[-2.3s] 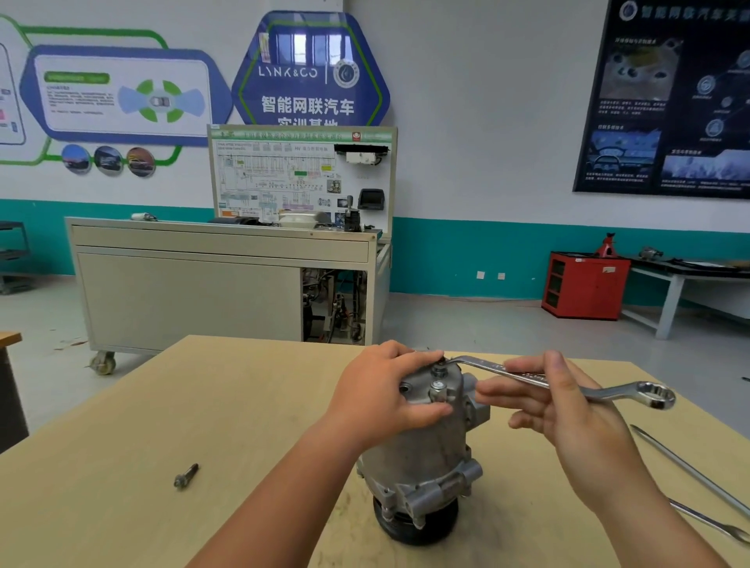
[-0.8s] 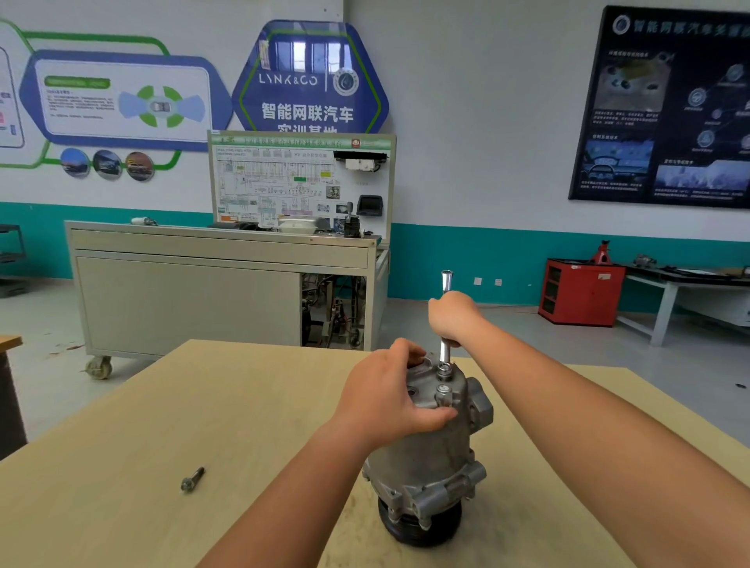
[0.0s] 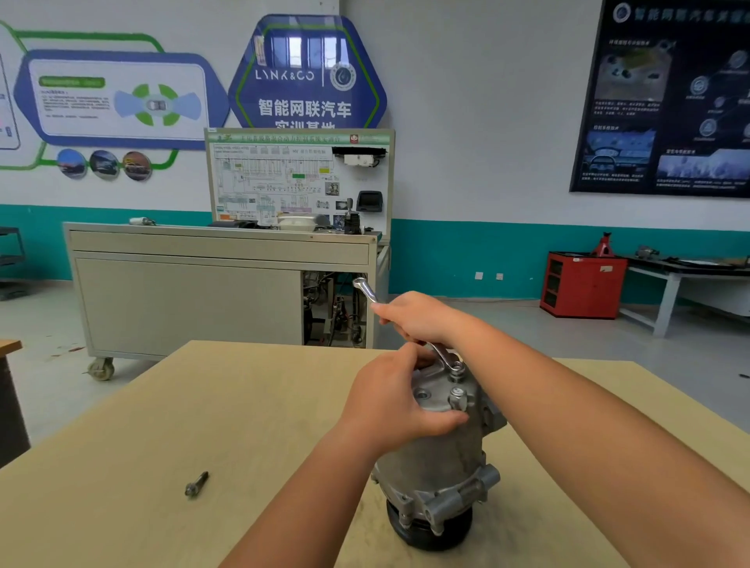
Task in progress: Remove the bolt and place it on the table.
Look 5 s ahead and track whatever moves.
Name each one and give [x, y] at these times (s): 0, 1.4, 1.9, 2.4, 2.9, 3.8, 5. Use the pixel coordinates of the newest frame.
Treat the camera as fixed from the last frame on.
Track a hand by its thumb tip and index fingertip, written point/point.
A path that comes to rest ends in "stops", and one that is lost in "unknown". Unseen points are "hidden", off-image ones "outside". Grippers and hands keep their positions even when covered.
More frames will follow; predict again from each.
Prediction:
silver offset ring wrench: [405, 326] [430, 321] [374, 346] [472, 419] [438, 327] [454, 315] [421, 315]
left hand: [465, 409]/[438, 352] [462, 417]/[422, 366] [465, 420]/[425, 366] [457, 414]/[419, 366] stops
right hand: [368, 303]/[381, 330] [402, 297]/[408, 310] [346, 348]/[374, 347] [451, 400]/[436, 392] [417, 311]/[420, 320] [448, 301]/[446, 293] [395, 289]/[412, 312]

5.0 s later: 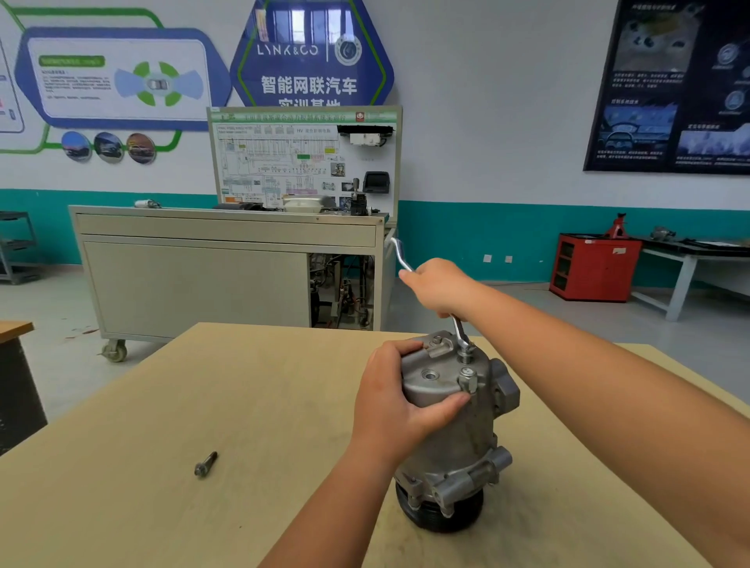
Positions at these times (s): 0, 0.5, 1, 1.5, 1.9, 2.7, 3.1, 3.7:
silver offset ring wrench: [431, 295] [387, 315] [449, 403] [485, 311] [425, 305] [397, 369] [565, 329] [416, 310]
left hand: [469, 396]/[430, 345] [468, 396]/[428, 348] [461, 392]/[428, 351] [467, 398]/[428, 345] [469, 399]/[430, 346] [459, 394]/[439, 362] [465, 398]/[426, 345] [467, 398]/[429, 344]
right hand: [404, 268]/[422, 292] [348, 312]/[385, 323] [441, 392]/[426, 390] [478, 284]/[478, 293] [400, 292]/[419, 310] [395, 364]/[382, 356] [586, 303]/[566, 315] [376, 291]/[387, 305]

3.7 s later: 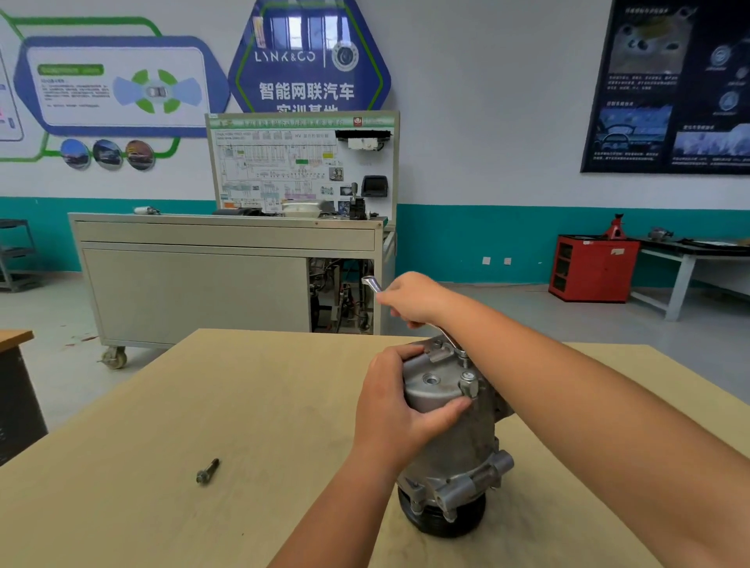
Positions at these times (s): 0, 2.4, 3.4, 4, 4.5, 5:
silver offset ring wrench: [416, 314] [621, 499] [621, 499] hidden hidden [618, 508]
short hex bolt: [465, 357] [478, 357] [383, 391] [179, 496] [197, 490] [221, 482]
left hand: [468, 402]/[429, 349] [542, 446]/[565, 443] [366, 398]/[381, 376] [184, 517]/[190, 498] [210, 500]/[216, 464] outside/[618, 544]
right hand: [376, 296]/[387, 309] [545, 393]/[534, 387] [370, 400]/[371, 393] [222, 476]/[221, 473] [224, 480]/[218, 460] [595, 484]/[611, 470]

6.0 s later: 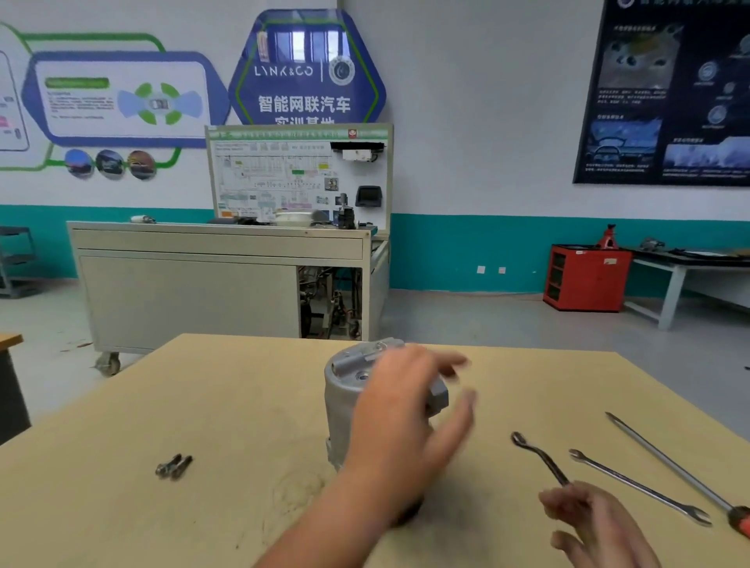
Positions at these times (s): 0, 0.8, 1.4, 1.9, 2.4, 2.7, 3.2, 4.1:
silver offset ring wrench: [571, 490] [454, 384] [485, 402] [455, 466] [447, 486] [443, 482] [481, 424] [379, 335]
grey metal compressor: [375, 427] [387, 440] [400, 444] stops
short hex bolt: hidden [391, 382] [391, 382] [388, 401] [395, 400] [392, 397] [400, 410] [416, 398]
left hand: [473, 399]/[471, 364] [394, 376]/[387, 350] [429, 405]/[388, 363] [433, 427]/[401, 368] [435, 437]/[404, 396] [442, 443]/[405, 389] [431, 446]/[399, 397] [427, 436]/[383, 372]
right hand: [566, 497]/[545, 504] [426, 388]/[424, 366] [503, 370]/[437, 369] [487, 437]/[427, 410] [426, 422]/[401, 408] [472, 452]/[466, 509] [558, 393]/[556, 441] [353, 302]/[365, 325]

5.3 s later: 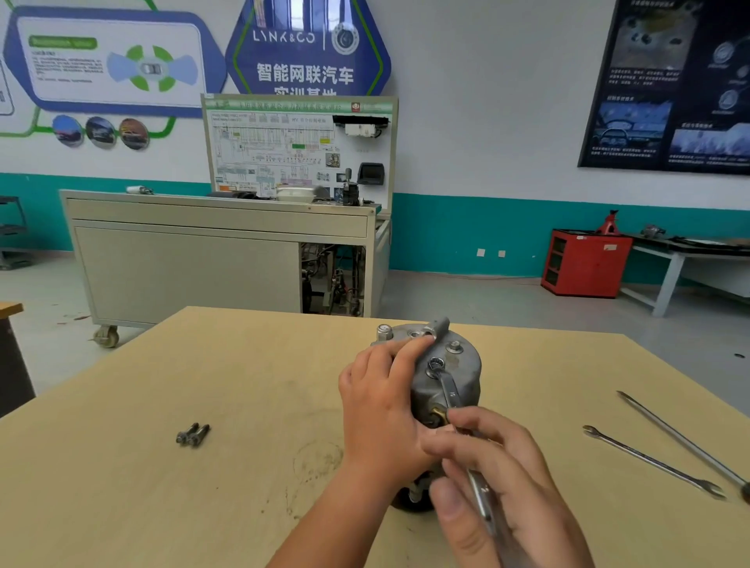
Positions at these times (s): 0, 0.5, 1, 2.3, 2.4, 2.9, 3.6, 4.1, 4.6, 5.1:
silver offset ring wrench: [468, 451] [516, 443] [554, 437] [322, 334] [314, 381] [519, 335] [316, 355] [551, 365] [363, 314] [547, 423]

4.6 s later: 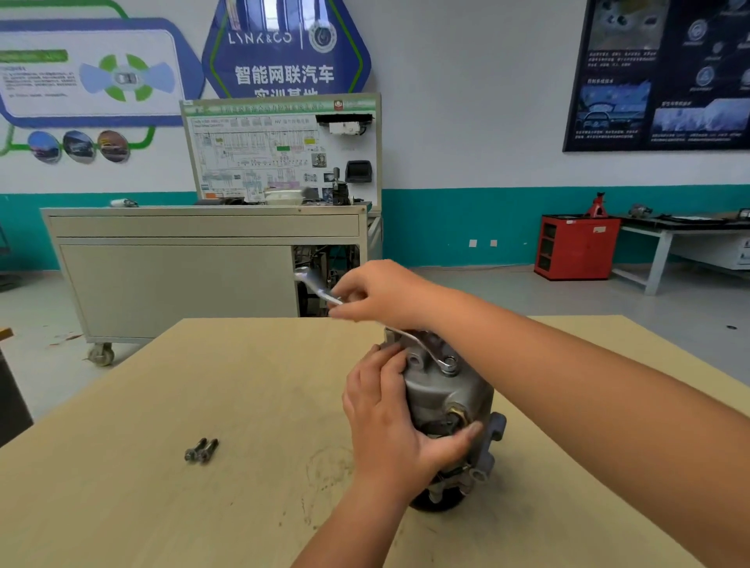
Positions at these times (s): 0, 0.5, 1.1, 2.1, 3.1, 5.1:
silver offset ring wrench: [369, 315] [577, 417] [338, 341] [434, 306] [578, 361] hidden
left hand: [476, 407]/[406, 346] [472, 416]/[404, 352] [470, 416]/[414, 373] [476, 413]/[409, 351] [479, 412]/[410, 346] unknown
right hand: [328, 308]/[330, 306] [616, 361]/[552, 422] [300, 334]/[301, 337] [417, 291]/[430, 308] [606, 317]/[574, 358] unknown

